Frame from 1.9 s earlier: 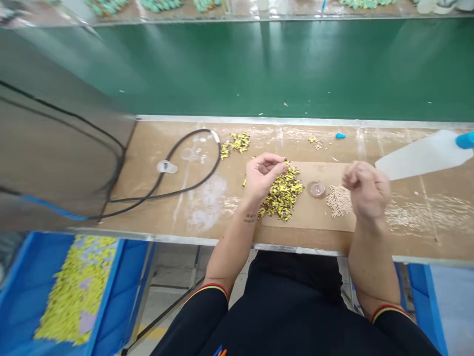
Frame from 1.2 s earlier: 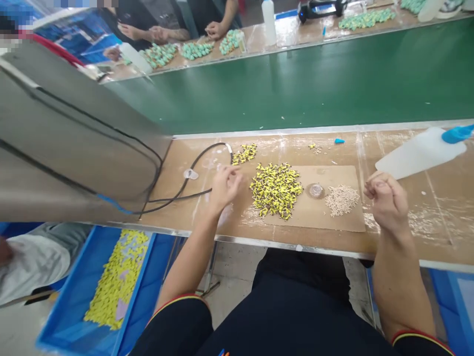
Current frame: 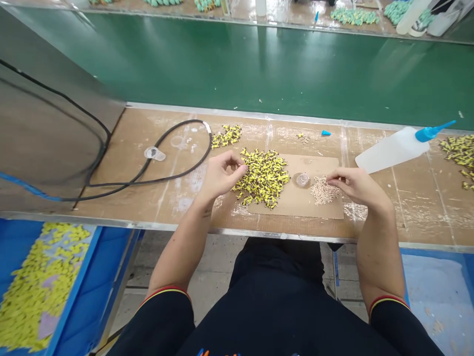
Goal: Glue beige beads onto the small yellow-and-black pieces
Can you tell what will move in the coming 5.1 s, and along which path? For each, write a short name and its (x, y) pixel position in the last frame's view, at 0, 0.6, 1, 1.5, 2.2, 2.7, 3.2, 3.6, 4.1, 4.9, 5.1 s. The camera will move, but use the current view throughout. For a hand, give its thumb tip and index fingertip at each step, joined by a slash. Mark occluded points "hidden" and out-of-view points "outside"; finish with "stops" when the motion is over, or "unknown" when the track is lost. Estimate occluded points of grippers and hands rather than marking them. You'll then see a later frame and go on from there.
small yellow-and-black piece: hidden hidden hidden (298, 162) (280, 149) (282, 151) (293, 160) (297, 161) (296, 163) (305, 170) (302, 168)
tiny beige bead: hidden (314, 171) (307, 174) (308, 169) (305, 174) (305, 174) (312, 167) (312, 168) (312, 168) (308, 168) (305, 167)
left hand: (247, 166)/(242, 167) (300, 172)/(304, 173) (306, 175)/(306, 177) (298, 161)/(301, 165) (284, 149)/(285, 145) (285, 155)/(286, 149) (300, 163)/(295, 161) (301, 164)/(302, 158) (301, 165)/(301, 163) (305, 172)/(306, 171) (305, 172)/(302, 163)
right hand: (328, 180)/(327, 182) (314, 172)/(321, 162) (306, 177)/(310, 172) (309, 172)/(307, 174) (308, 174)/(307, 177) (307, 173)/(306, 177) (312, 168)/(311, 170) stops

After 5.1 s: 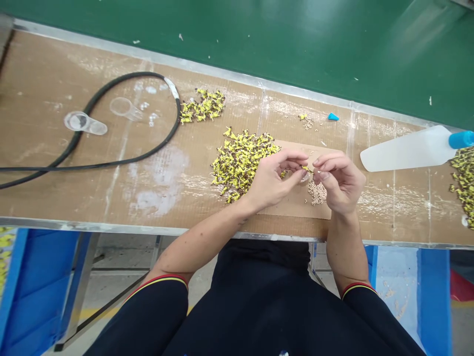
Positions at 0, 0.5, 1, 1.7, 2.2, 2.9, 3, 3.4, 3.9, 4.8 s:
left hand: (311, 175)/(309, 161) (307, 171)/(307, 165) (305, 173)/(307, 162) (303, 172)/(312, 166) (304, 175)/(307, 174) (304, 176)/(298, 167) (306, 177)/(296, 165) (309, 176)/(293, 162) (301, 167)/(292, 152) (251, 149)/(257, 138)
right hand: (319, 173)/(319, 174) (313, 170)/(312, 171) (312, 170)/(311, 172) (310, 172)/(311, 175) (308, 174)/(313, 181) (308, 173)/(310, 177) (310, 173)/(310, 174) (313, 175)/(311, 175) (316, 172)/(315, 170) (325, 176)/(325, 175)

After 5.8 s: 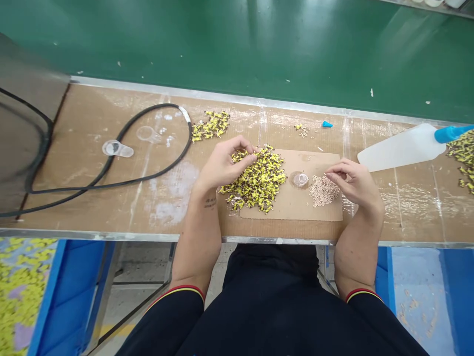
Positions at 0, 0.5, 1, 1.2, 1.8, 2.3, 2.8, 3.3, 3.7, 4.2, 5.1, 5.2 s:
small yellow-and-black piece: (254, 152) (282, 165) (278, 160) (277, 161) (276, 160) (280, 164) (295, 173) (303, 178) (300, 173) (300, 173) hidden hidden
tiny beige bead: (325, 173) (321, 174) (306, 175) (305, 175) (305, 176) (305, 176) (314, 174) (309, 178) (307, 177) (306, 176) hidden hidden
left hand: (257, 159)/(251, 158) (283, 165)/(280, 167) (282, 167)/(280, 155) (281, 166)/(281, 158) (282, 166)/(280, 160) (281, 169)/(274, 170) (304, 179)/(298, 171) (306, 183)/(303, 177) (303, 177)/(297, 174) (302, 178)/(296, 178) (278, 171)/(286, 175) (281, 170)/(284, 174)
right hand: (326, 174)/(324, 177) (323, 174)/(320, 178) (310, 176)/(306, 180) (309, 176)/(306, 180) (308, 176)/(305, 180) (308, 176)/(305, 180) (315, 174)/(313, 176) (308, 178)/(308, 181) (308, 178)/(308, 182) (307, 179)/(306, 180) (347, 166)/(345, 169) (347, 166)/(345, 169)

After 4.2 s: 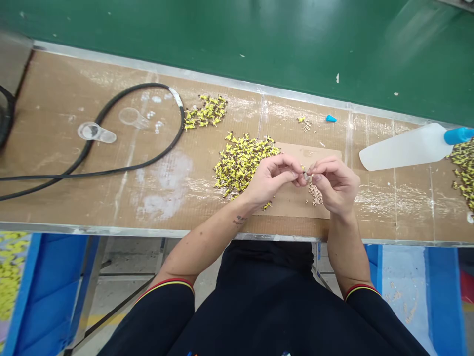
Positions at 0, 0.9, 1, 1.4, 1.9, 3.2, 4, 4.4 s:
small yellow-and-black piece: hidden hidden hidden hidden (307, 173) (306, 176) (307, 182) (303, 183)
left hand: (307, 175)/(300, 175) (278, 166)/(286, 170) (281, 165)/(283, 169) (280, 163)/(285, 168) (312, 179)/(305, 172) (305, 178)/(305, 151) (304, 183)/(305, 163) (305, 186)/(301, 163)
right hand: (310, 176)/(310, 177) (355, 165)/(352, 168) (355, 165)/(351, 168) (351, 165)/(348, 168) (317, 177)/(316, 179) (304, 177)/(307, 182) (306, 183)/(311, 186) (302, 184)/(308, 188)

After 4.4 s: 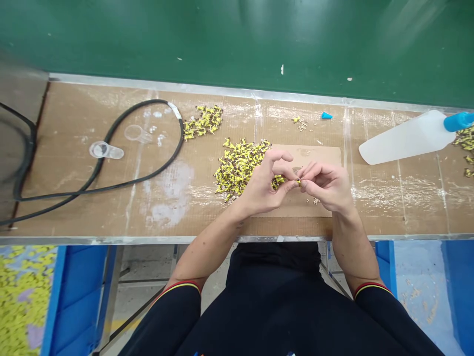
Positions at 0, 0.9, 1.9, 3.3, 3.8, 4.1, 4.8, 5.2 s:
small yellow-and-black piece: hidden hidden hidden hidden hidden (290, 177) (286, 175) (264, 146)
tiny beige bead: hidden hidden hidden hidden (326, 174) (314, 179) (305, 175) (305, 170)
left hand: (301, 185)/(294, 163) (303, 188)/(303, 181) (197, 132)/(195, 118) (253, 144)/(248, 147) (285, 166)/(284, 171) (309, 185)/(305, 179) (309, 179)/(301, 180) (261, 146)/(272, 136)
right hand: (298, 183)/(305, 187) (301, 191)/(310, 190) (335, 164)/(337, 164) (326, 176)/(328, 178) (327, 176)/(329, 177) (317, 182)/(316, 180) (306, 176)/(303, 179) (309, 171)/(305, 174)

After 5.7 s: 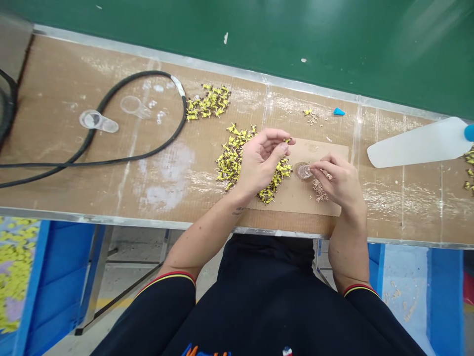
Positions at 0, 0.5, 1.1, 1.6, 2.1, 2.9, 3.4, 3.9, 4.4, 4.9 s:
small yellow-and-black piece: (287, 140) (305, 163) (309, 166) (308, 165) (312, 168) (314, 172) (313, 173) (313, 173) stops
tiny beige bead: (308, 166) (320, 172) (315, 168) hidden hidden hidden hidden hidden hidden hidden
left hand: (291, 143)/(288, 139) (313, 168)/(297, 162) (315, 167)/(306, 167) (314, 165)/(305, 169) (312, 172)/(312, 168) (311, 175)/(315, 176) (311, 174)/(313, 176) (311, 175)/(313, 177) (318, 177)/(316, 174) (319, 178)/(317, 175)
right hand: (314, 168)/(308, 171) (321, 172)/(320, 175) (320, 172)/(318, 173) (317, 174)/(316, 174) (317, 171)/(316, 172) (314, 173)/(315, 175) (313, 174)/(313, 175) (312, 174)/(313, 177) (318, 175)/(318, 175) (319, 177)/(320, 179)

